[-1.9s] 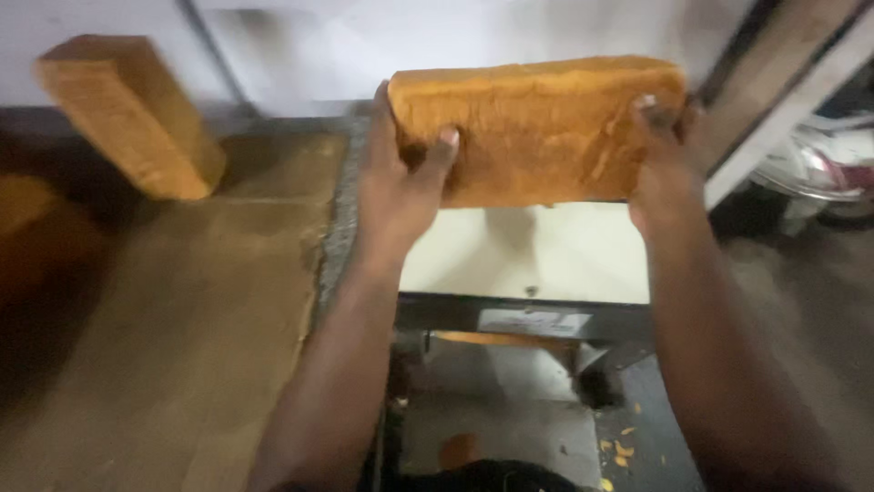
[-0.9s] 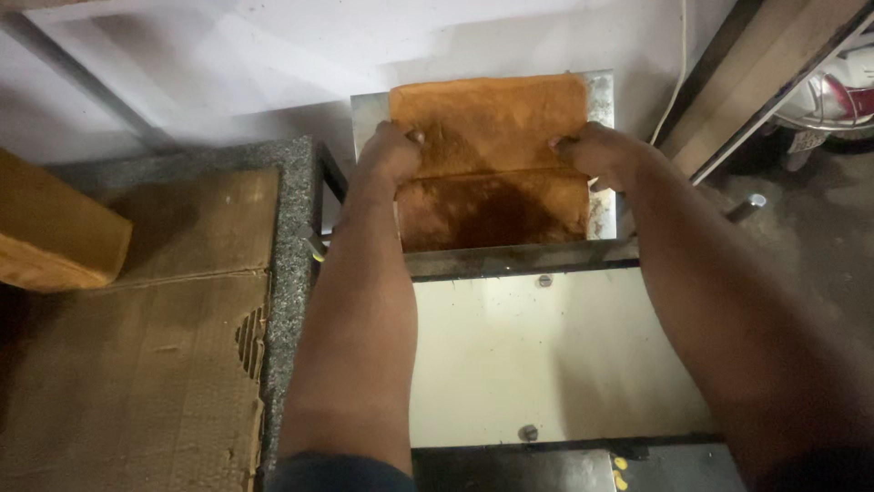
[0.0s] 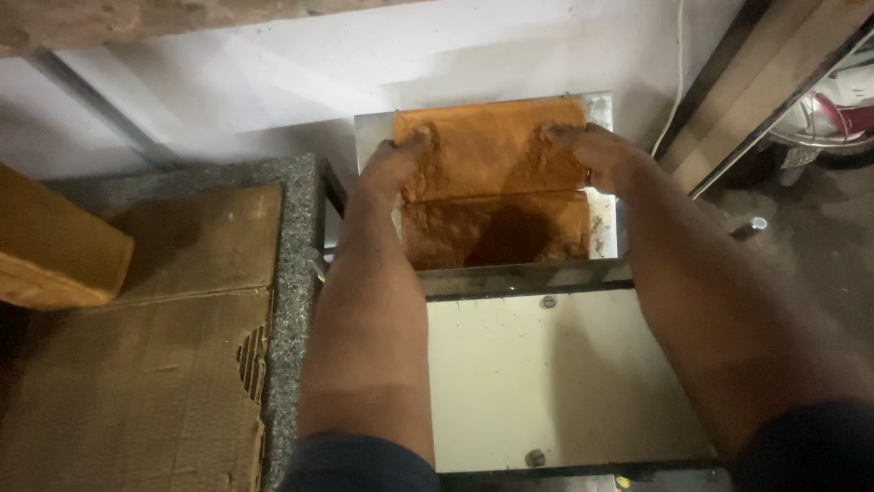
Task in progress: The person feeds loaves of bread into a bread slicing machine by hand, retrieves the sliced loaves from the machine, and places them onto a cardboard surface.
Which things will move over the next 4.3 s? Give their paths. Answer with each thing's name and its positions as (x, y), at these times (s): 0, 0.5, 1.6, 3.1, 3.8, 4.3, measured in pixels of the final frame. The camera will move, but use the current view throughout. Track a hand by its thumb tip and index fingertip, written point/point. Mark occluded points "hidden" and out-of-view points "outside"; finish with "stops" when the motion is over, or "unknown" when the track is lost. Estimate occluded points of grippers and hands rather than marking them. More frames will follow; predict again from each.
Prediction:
left hand: (427, 125)/(399, 149) (421, 150)/(374, 127) (459, 280)/(432, 255) (458, 418)/(436, 388) (446, 411)/(438, 391) (454, 426)/(437, 396)
right hand: (544, 131)/(548, 140) (532, 146)/(576, 97) outside (565, 423)/(575, 381) (564, 421)/(580, 380) (556, 431)/(565, 388)

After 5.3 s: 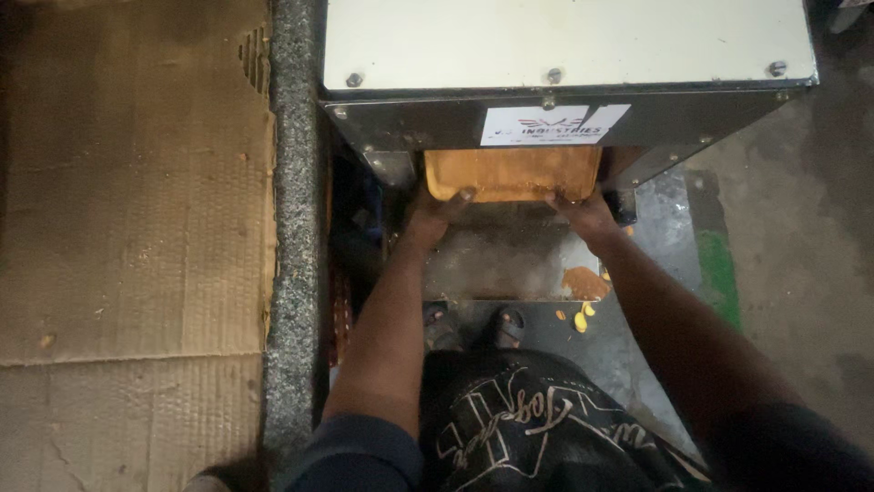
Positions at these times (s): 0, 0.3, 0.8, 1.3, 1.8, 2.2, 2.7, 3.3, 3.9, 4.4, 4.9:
golden-brown bread loaf: (512, 174) (512, 174) (510, 171) (508, 171) (506, 174) (506, 175) (509, 177) (506, 177) (508, 184) (502, 184) (506, 216)
left hand: (474, 189)/(458, 170) (473, 192)/(457, 173) (472, 191)/(456, 175) (468, 195)/(451, 180) (454, 174)/(437, 165) (466, 184)/(456, 170) (466, 190)/(452, 172) (470, 195)/(448, 166) (475, 189)/(458, 195) (465, 201)/(456, 202) (447, 210)/(445, 205)
right hand: (549, 195)/(557, 176) (548, 194)/(557, 174) (548, 194)/(572, 173) (546, 196)/(565, 174) (563, 181)/(562, 173) (555, 181)/(564, 159) (553, 183)/(556, 167) (549, 191)/(553, 164) (544, 200)/(555, 168) (540, 204)/(544, 175) (556, 239)/(566, 187)

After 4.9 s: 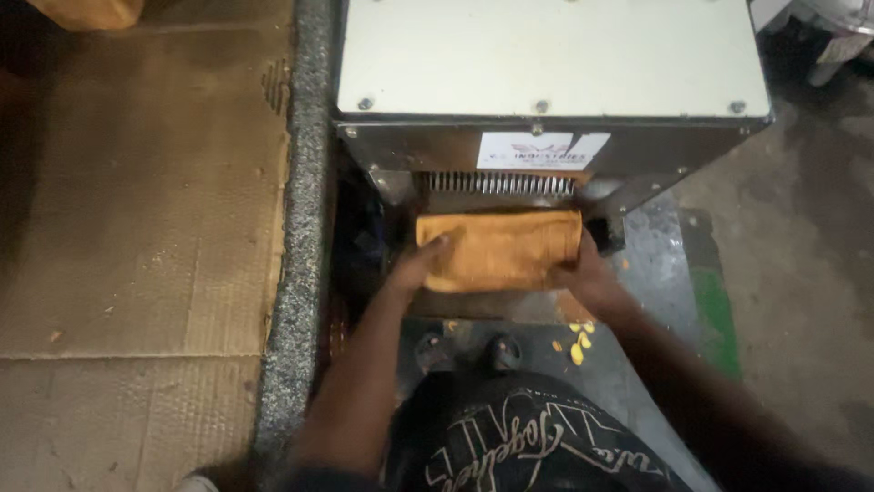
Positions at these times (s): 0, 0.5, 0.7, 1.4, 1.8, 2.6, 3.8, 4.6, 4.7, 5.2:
golden-brown bread loaf: (500, 250) (402, 294) (132, 188) outside (8, 41) outside stops
left hand: (446, 243)/(445, 239) (237, 353)/(289, 274) (21, 340)/(125, 229) (118, 263)/(106, 273) (149, 154)/(141, 143) (146, 35)/(136, 27) outside outside outside outside
right hand: (545, 272)/(555, 226) (495, 430)/(523, 300) (199, 300)/(50, 62) (17, 221)/outside (106, 55)/outside (155, 28)/(152, 1) (183, 113)/(205, 95) outside outside outside

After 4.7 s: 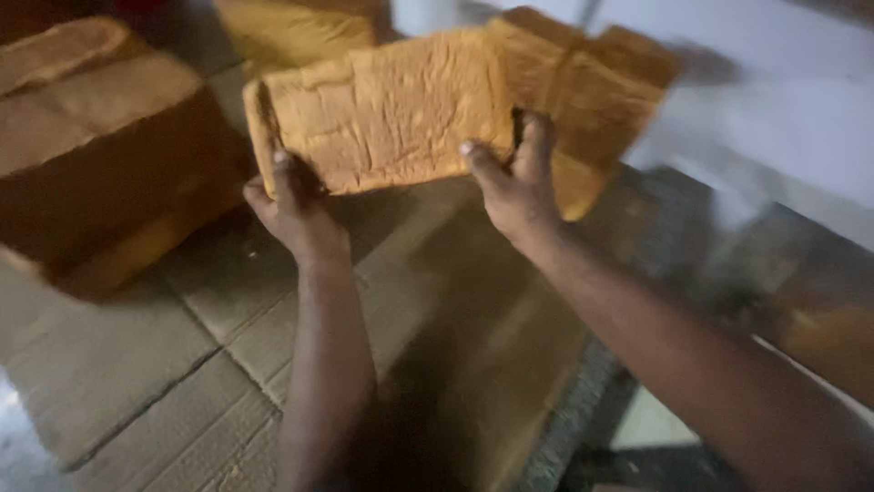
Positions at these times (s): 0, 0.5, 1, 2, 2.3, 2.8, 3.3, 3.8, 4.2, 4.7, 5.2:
golden-brown bread loaf: (382, 113) outside outside outside outside outside outside outside outside outside hidden
left hand: (284, 153)/(276, 166) outside outside (818, 281)/(805, 261) (851, 285)/(841, 253) outside outside/(861, 326) outside outside outside (621, 475)/(625, 450)
right hand: (473, 144)/(507, 113) outside outside outside outside outside outside outside outside outside outside

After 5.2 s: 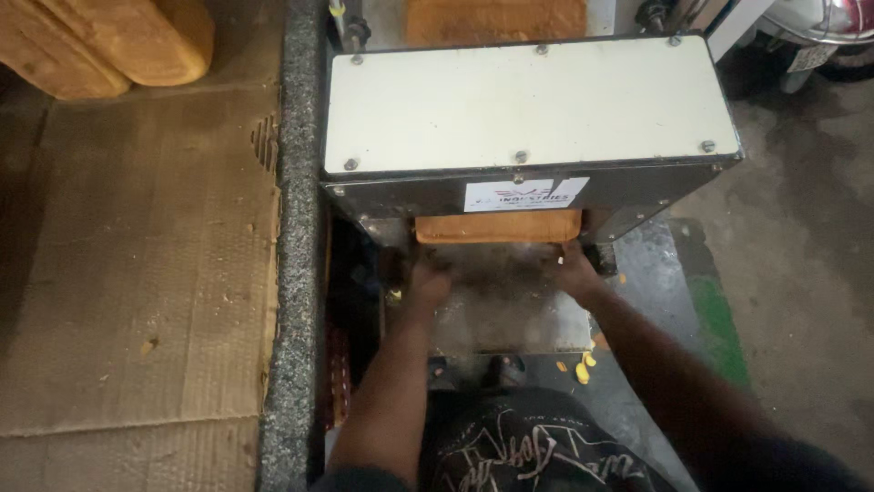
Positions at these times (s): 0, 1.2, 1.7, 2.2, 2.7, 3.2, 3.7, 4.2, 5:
left hand: (450, 271)/(443, 252) (436, 260)/(428, 252) (434, 259)/(429, 256) (439, 260)/(445, 247) (438, 263)/(430, 248) (437, 262)/(432, 257) (433, 263)/(432, 254) (439, 246)/(435, 242) (452, 254)/(440, 238)
right hand: (542, 259)/(551, 231) (540, 265)/(546, 237) (540, 264)/(548, 235) (528, 257)/(540, 227) (531, 250)/(537, 227) (529, 256)/(539, 229) (527, 261)/(537, 227) (549, 250)/(549, 231) (542, 237)/(548, 228)

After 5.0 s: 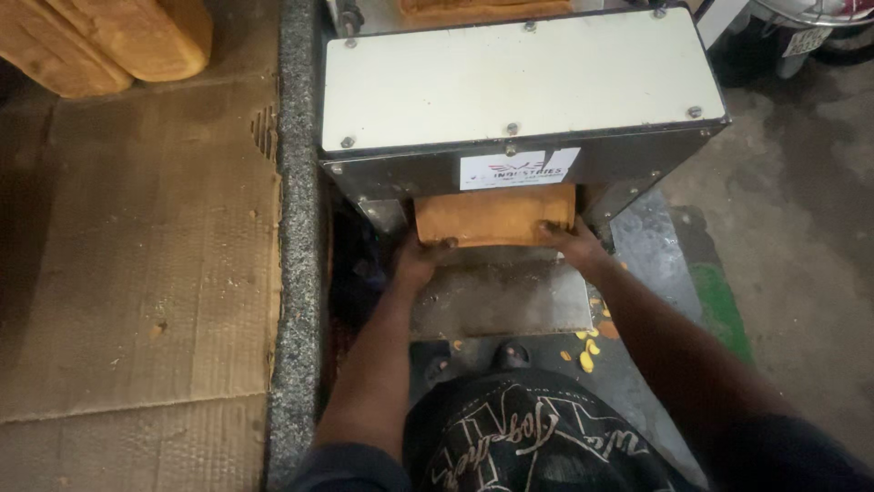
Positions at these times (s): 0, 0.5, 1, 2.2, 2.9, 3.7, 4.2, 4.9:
golden-brown bread loaf: (496, 217) (494, 214) (495, 214) (491, 219) (490, 225) (497, 226) (498, 268) (37, 225)
left hand: (454, 242)/(441, 227) (452, 243)/(439, 227) (456, 242)/(433, 225) (451, 232)/(431, 221) (454, 237)/(443, 225) (457, 244)/(441, 232) (427, 270)/(429, 263) outside/(41, 263)
right hand: (543, 224)/(550, 215) (548, 232)/(550, 215) (573, 201)/(553, 205) (558, 210)/(545, 214) (546, 218)/(543, 211) (552, 223)/(552, 215) (570, 259)/(561, 235) (59, 420)/outside

